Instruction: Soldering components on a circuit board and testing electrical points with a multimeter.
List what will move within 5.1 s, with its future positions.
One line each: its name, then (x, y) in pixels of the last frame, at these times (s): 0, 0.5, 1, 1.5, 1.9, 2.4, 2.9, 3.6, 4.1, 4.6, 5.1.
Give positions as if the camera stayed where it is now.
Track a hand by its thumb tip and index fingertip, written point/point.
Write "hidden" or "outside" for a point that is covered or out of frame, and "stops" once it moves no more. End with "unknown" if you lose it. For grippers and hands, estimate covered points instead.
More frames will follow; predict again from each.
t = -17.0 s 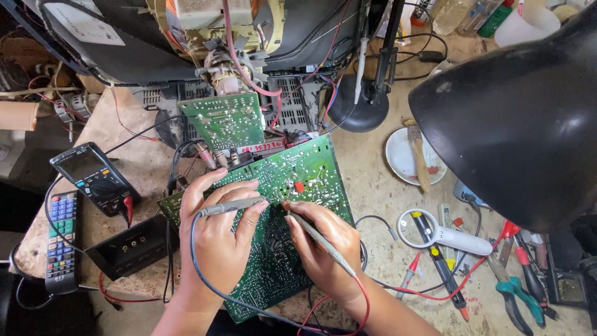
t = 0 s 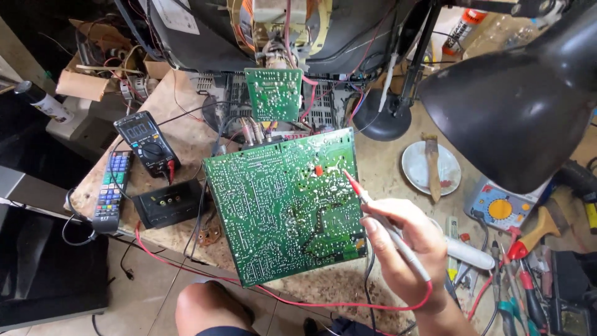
light grey test probe with bright red tip and red lead: (387, 227) (368, 222) (384, 195) (366, 221) (361, 219) (350, 207) (345, 203) (347, 208) (354, 214) (356, 208) (363, 211)
right hand: (369, 224)/(369, 208) (350, 218)/(353, 200) (376, 189)/(360, 177) (355, 211)/(347, 204) (349, 208)/(347, 205) (343, 205)/(340, 193) (341, 206)/(336, 191) (342, 207)/(337, 194) (346, 205)/(342, 198) (348, 201)/(344, 194) (355, 202)/(351, 193)

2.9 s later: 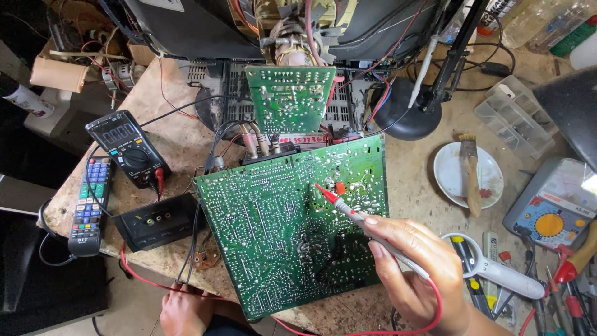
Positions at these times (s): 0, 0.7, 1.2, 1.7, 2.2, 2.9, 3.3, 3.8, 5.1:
light grey test probe with bright red tip and red lead: (372, 231) (377, 239) (387, 248) (388, 241) (399, 245) (401, 242) (402, 240) (399, 238) (393, 221)
right hand: (376, 248)/(368, 227) (378, 250)/(369, 230) (384, 249)/(377, 238) (387, 245)/(380, 232) (397, 245)/(390, 232) (400, 242)/(394, 231) (403, 240)/(394, 231) (403, 239)/(394, 230) outside/(590, 328)

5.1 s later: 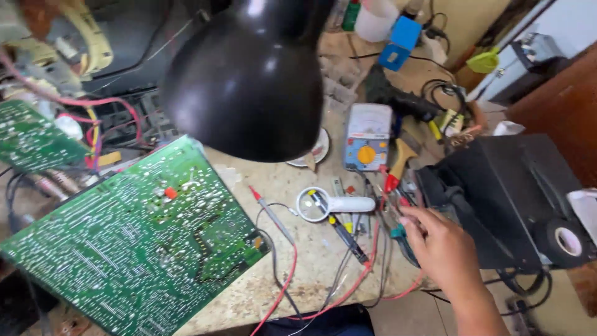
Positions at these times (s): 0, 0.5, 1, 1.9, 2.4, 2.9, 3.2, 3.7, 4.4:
grey test probe with black tip and dark lead: hidden hidden (397, 194) (128, 273) (126, 258) (129, 254) (127, 254) (129, 253) (98, 264)
grey test probe with orange tip and red lead: hidden hidden (412, 208) (243, 238) (233, 214) (225, 214) (226, 209) (228, 209) (227, 216)
right hand: (404, 224)/(400, 211) (407, 223)/(399, 207) (400, 234)/(405, 215) (232, 250)/(224, 227) (214, 214)/(209, 205) (206, 214)/(200, 206) (207, 209)/(201, 203) (210, 210)/(201, 203) (211, 219)/(202, 209)

